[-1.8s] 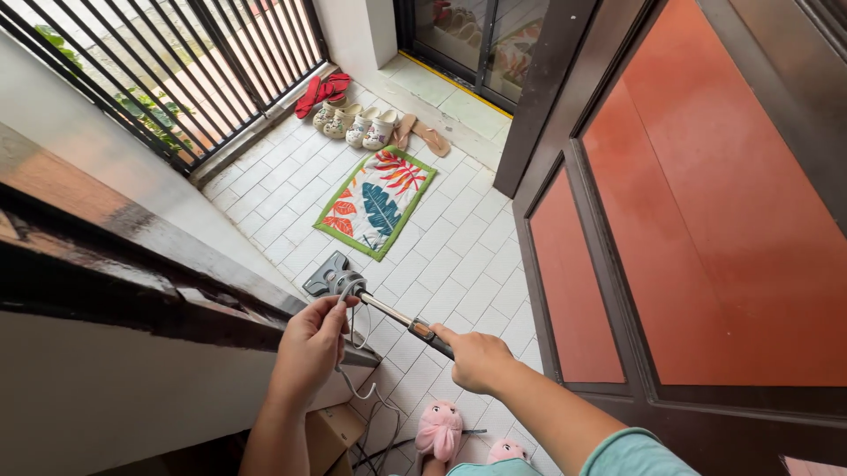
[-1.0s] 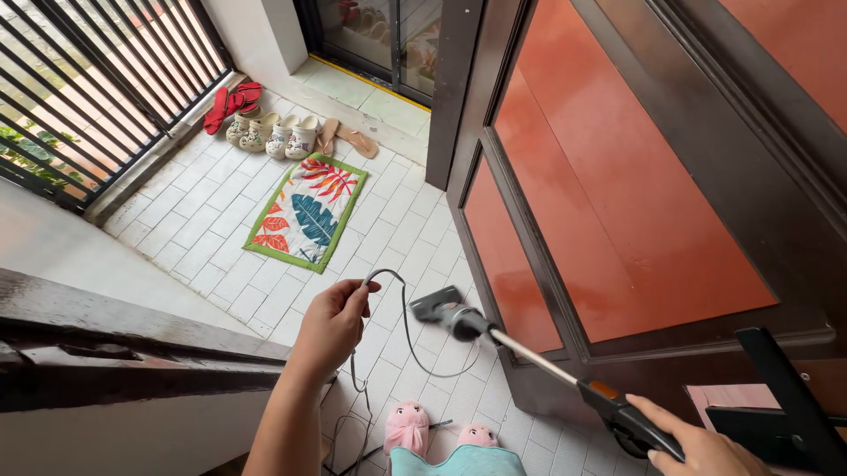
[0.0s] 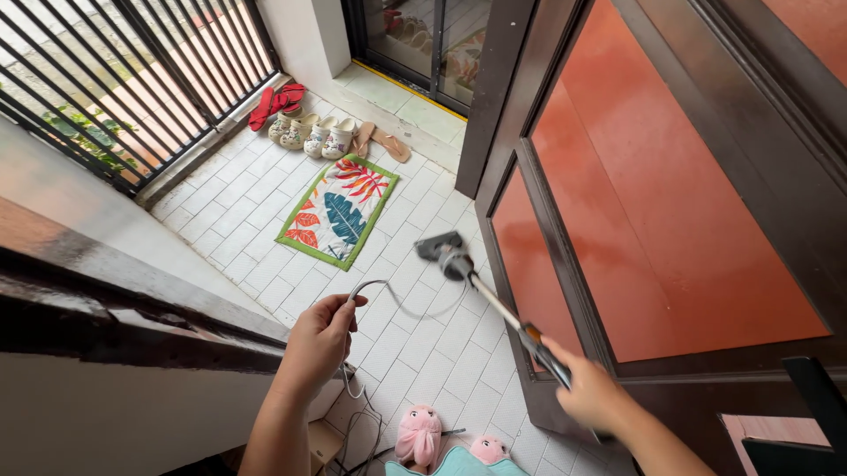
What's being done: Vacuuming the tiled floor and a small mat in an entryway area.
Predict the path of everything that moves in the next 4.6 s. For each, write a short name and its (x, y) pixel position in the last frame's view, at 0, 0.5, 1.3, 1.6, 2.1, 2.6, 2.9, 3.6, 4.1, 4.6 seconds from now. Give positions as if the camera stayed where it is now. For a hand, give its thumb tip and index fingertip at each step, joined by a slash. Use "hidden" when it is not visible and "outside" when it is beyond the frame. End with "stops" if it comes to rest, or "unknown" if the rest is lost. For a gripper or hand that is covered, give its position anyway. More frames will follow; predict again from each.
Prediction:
gray stick vacuum cleaner: (488, 295) (492, 345) (459, 280) (506, 338) (535, 364) (488, 269) (478, 255) (510, 317) (482, 257) (489, 303)
gray power cord: (355, 292) (359, 295) (337, 304) (358, 298) (368, 299) (357, 298) (350, 307) (384, 299) (359, 305) (370, 303)
left hand: (352, 304)/(367, 307) (355, 307)/(370, 309) (332, 318)/(348, 318) (354, 308)/(368, 310) (365, 308)/(379, 311) (353, 310)/(367, 313) (347, 317)/(362, 318) (386, 307)/(392, 316) (356, 316)/(369, 318) (368, 313)/(380, 317)
right hand: (570, 393)/(548, 337) (604, 450)/(574, 391) (527, 353)/(512, 308) (627, 452)/(600, 392) outside/(637, 430) (553, 336)/(539, 293) (536, 318)/(525, 279) (600, 418)/(582, 361) (541, 319)/(531, 277) (560, 397)/(546, 341)

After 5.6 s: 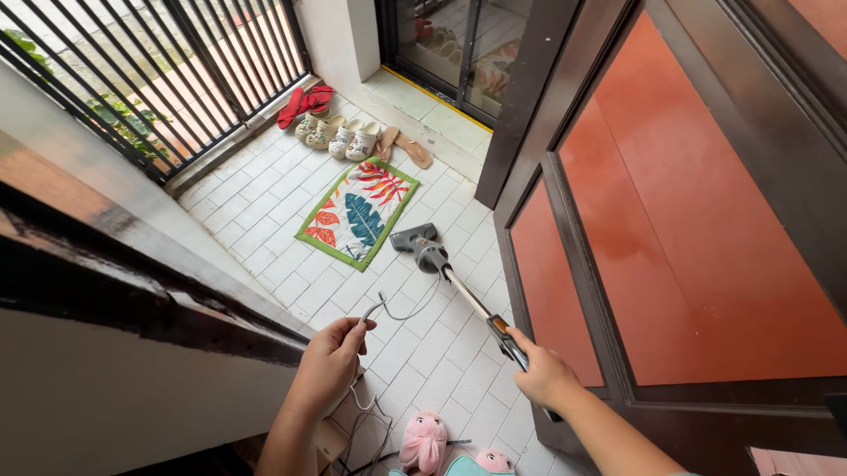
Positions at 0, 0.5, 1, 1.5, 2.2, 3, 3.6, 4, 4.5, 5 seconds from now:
gray stick vacuum cleaner: (463, 290) (465, 311) (463, 336) (483, 333) (565, 406) (515, 285) (551, 444) outside outside outside
gray power cord: (367, 313) (370, 314) (374, 313) (384, 308) (417, 303) (388, 334) (414, 441) outside outside outside
left hand: (364, 327)/(378, 330) (365, 325)/(379, 329) (371, 322)/(384, 326) (379, 318)/(390, 323) (413, 311)/(424, 317) (381, 347)/(393, 347) (410, 462)/(420, 457) outside outside outside
right hand: (526, 379)/(513, 328) (539, 411)/(515, 349) (561, 433)/(516, 370) (597, 429)/(555, 369) outside (558, 371)/(557, 320) outside outside outside outside

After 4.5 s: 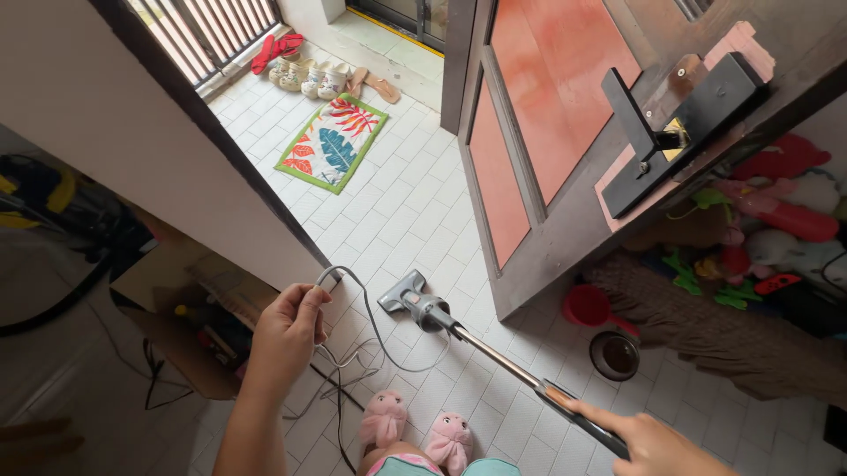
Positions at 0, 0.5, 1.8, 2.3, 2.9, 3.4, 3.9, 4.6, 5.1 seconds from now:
gray stick vacuum cleaner: (482, 346) (420, 294) (406, 305) (471, 370) (505, 377) (445, 267) (468, 337) (474, 334) (417, 222)
gray power cord: (323, 276) (312, 271) (294, 259) (320, 258) (342, 262) (306, 269) (333, 265) (346, 250) (288, 258)
left hand: (319, 290)/(330, 303) (307, 281)/(319, 297) (288, 265)/(301, 279) (312, 263)/(322, 278) (335, 267)/(345, 281) (299, 277)/(311, 291) (324, 271)/(334, 285) (339, 257)/(348, 270) (279, 266)/(292, 277)
right hand: (615, 458)/(575, 401) (512, 368)/(479, 321) (487, 401)/(465, 349) outside/(575, 453) outside/(610, 474) (497, 347)/(497, 300) outside/(536, 416) (567, 471)/(549, 415) (461, 276)/(464, 243)

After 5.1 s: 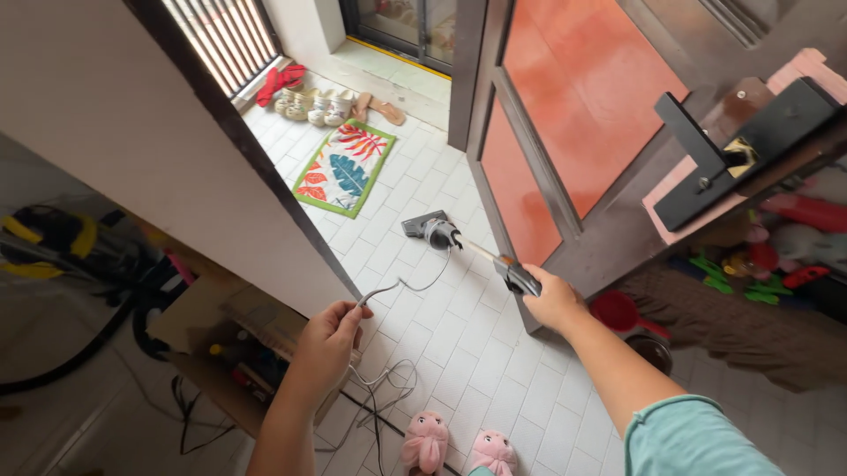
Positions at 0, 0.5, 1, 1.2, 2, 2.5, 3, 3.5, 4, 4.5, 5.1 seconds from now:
gray stick vacuum cleaner: (475, 247) (523, 327) (569, 385) (542, 350) (492, 309) (454, 264) (418, 284) (377, 263) (358, 265) (395, 279) (490, 270)
gray power cord: (365, 299) (384, 296) (422, 293) (419, 296) (377, 299) (377, 273) (352, 293) (328, 309) (325, 315) (328, 314) (360, 261)
left hand: (358, 309)/(370, 318) (377, 305)/(391, 315) (413, 302)/(426, 312) (410, 306)/(423, 316) (366, 307)/(382, 317) (369, 282)/(382, 291) (344, 301)/(359, 310) (323, 317)/(339, 324) (319, 325)/(336, 332) (323, 322)/(338, 329) (353, 266)/(364, 276)
right hand: (530, 298)/(526, 264) (631, 428)/(608, 379) outside/(711, 470) (649, 462)/(639, 417) (575, 387)/(550, 339) (515, 319)/(496, 282) (496, 343)/(469, 306) (444, 309)/(419, 277) (430, 305)/(402, 276) (479, 327)/(458, 296) (578, 340)/(571, 306)

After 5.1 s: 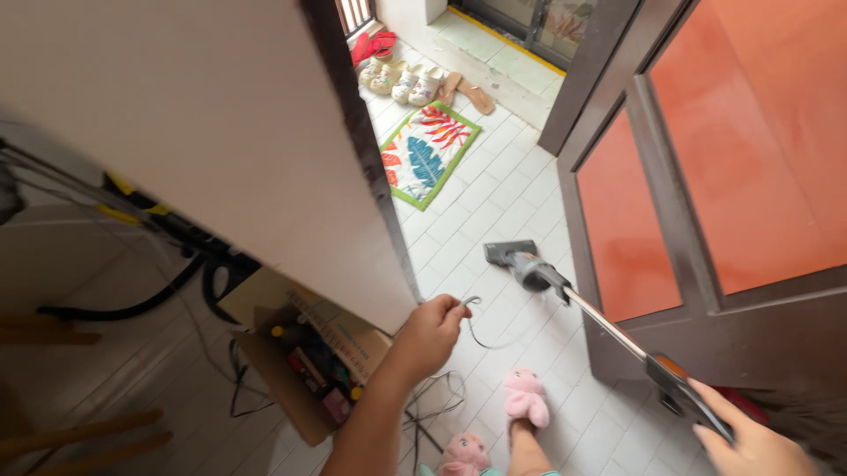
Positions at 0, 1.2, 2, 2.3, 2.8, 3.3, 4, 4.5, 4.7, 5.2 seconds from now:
gray stick vacuum cleaner: (592, 312) (603, 232) (621, 327) (597, 283) (648, 336) (653, 297) (658, 242) (669, 249) (652, 229) (675, 178)
gray power cord: (467, 301) (500, 237) (482, 306) (475, 309) (504, 324) (517, 333) (557, 297) (569, 276) (588, 240) (633, 168)
left hand: (460, 307)/(468, 318) (495, 246)/(501, 248) (472, 316)/(483, 314) (464, 329)/(476, 322) (495, 337)/(506, 332) (508, 347)/(517, 343) (555, 314)/(560, 307) (576, 282)/(574, 286) (598, 245)/(594, 252) (671, 191)/(651, 178)
right hand: (701, 434)/(695, 386) (664, 335)/(669, 297) (694, 424)/(696, 370) (648, 348)/(644, 300) (766, 406)/(723, 341) outside/(757, 282) (817, 201)/(757, 194) (824, 192)/(750, 196) (762, 155)/(746, 158) (716, 145)/(702, 142)

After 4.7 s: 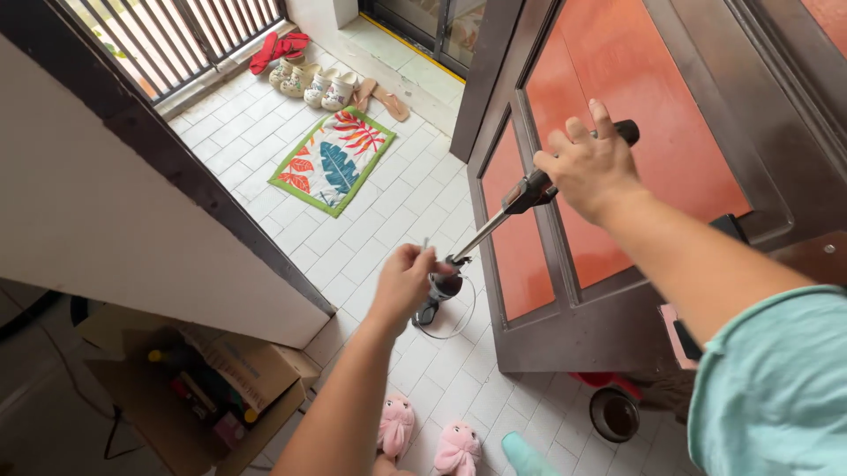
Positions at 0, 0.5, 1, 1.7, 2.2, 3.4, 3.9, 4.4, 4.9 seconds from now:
gray stick vacuum cleaner: (482, 234) (497, 185) (487, 194) (438, 208) (448, 204) (479, 223) (501, 208) (495, 223) (552, 179)
gray power cord: (426, 246) (474, 176) (465, 179) (393, 239) (404, 251) (414, 261) (482, 260) (584, 187) (558, 225)
left hand: (433, 251)/(435, 258) (505, 198)/(491, 186) (493, 199)/(474, 193) (402, 246)/(409, 238) (410, 259)/(415, 251) (423, 270)/(424, 269) (507, 310)/(510, 311) (546, 216)/(540, 181) (562, 182)/(560, 162)
right hand: (563, 164)/(553, 167) (523, 154)/(513, 151) (475, 208)/(467, 207) (434, 200)/(437, 201) (433, 203)/(438, 203) (498, 205)/(510, 204) (487, 280)/(489, 277) (589, 208)/(591, 206) (545, 252)/(541, 259)

